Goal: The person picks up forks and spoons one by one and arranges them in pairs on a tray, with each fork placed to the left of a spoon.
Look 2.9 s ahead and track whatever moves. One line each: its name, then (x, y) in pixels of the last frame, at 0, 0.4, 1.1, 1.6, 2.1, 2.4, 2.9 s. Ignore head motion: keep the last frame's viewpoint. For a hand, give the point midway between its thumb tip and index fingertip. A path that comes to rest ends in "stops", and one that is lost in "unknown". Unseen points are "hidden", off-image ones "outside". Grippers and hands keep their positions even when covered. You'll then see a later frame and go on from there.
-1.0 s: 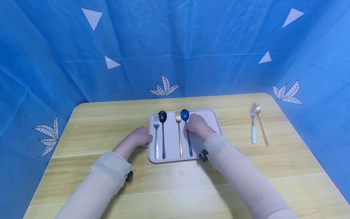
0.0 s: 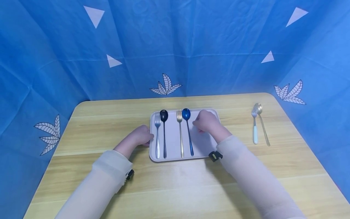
right hand: (194, 126) (200, 124) (215, 120) (224, 118) (234, 116) (239, 115) (247, 114)

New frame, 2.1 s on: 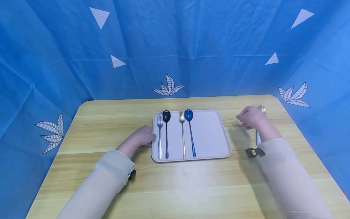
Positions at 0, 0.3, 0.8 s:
right hand: (237, 118) (242, 117) (250, 116)

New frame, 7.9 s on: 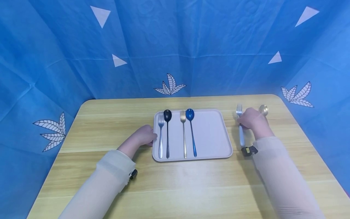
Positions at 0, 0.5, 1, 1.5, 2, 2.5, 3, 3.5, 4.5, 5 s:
fork with light blue handle: (241, 126) (236, 126) (231, 127) (227, 128) (222, 130) (218, 131) (215, 132) (213, 132) stops
right hand: (238, 124) (233, 124) (228, 125) (224, 126) (220, 127) (217, 128) (213, 128) (211, 128) stops

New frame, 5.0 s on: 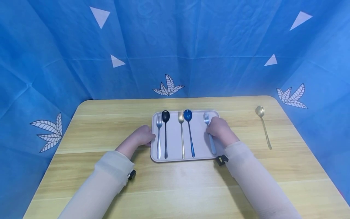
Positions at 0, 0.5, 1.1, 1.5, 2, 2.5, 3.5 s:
right hand: (207, 130) (208, 131) (207, 130) (210, 131) (219, 129) (226, 126) (247, 120)

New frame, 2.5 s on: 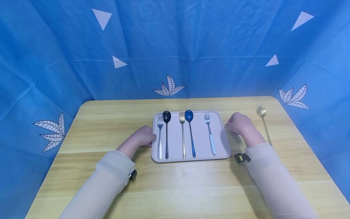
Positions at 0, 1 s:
right hand: (227, 126) (248, 121)

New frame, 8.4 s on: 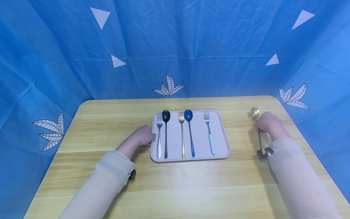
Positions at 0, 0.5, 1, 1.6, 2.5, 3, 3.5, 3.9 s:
gold spoon: hidden hidden (251, 128) (247, 129) (239, 128) (235, 128) (231, 129) (227, 129)

